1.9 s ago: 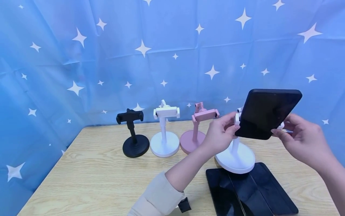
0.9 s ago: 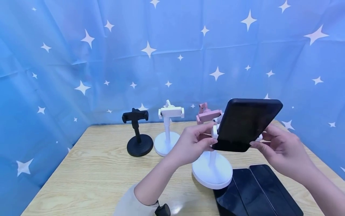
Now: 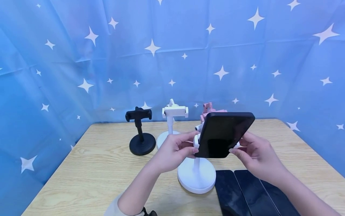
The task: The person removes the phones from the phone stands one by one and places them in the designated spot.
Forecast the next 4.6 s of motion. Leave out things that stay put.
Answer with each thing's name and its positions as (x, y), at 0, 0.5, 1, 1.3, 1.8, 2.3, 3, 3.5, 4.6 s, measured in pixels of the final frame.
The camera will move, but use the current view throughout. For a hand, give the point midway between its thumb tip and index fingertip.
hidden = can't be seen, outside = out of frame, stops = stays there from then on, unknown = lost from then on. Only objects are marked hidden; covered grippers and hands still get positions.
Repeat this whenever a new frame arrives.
black smartphone: (223, 135) (216, 136) (219, 140) (222, 143) (223, 143) (221, 142) (217, 140) stops
white phone stand: (197, 161) (193, 162) (191, 163) stops
left hand: (203, 141) (197, 142) (199, 145) (201, 149) (207, 142) (217, 146) (210, 150) (211, 151) (214, 151)
right hand: (234, 144) (228, 144) (229, 149) (231, 151) (232, 145) unknown

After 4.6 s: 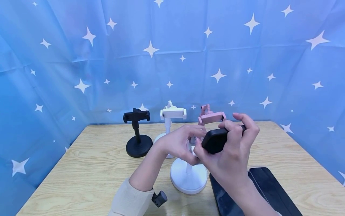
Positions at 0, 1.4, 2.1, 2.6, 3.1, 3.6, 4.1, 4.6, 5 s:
black smartphone: (217, 142) (216, 148) (216, 153) (223, 160) (255, 172) (276, 180) (290, 191) (295, 192) (296, 193)
white phone stand: (189, 166) (189, 167) (189, 167) (189, 166) (190, 165) (191, 166) (205, 160) (223, 152) (233, 146)
left hand: (212, 152) (211, 157) (211, 157) (213, 150) (213, 146) (215, 145) (230, 137) (256, 128) (271, 123)
right hand: (216, 132) (215, 138) (218, 141) (222, 149) unknown

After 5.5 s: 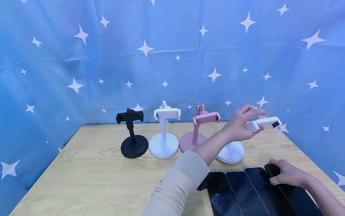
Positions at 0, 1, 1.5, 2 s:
left hand: (270, 121) (262, 116) stops

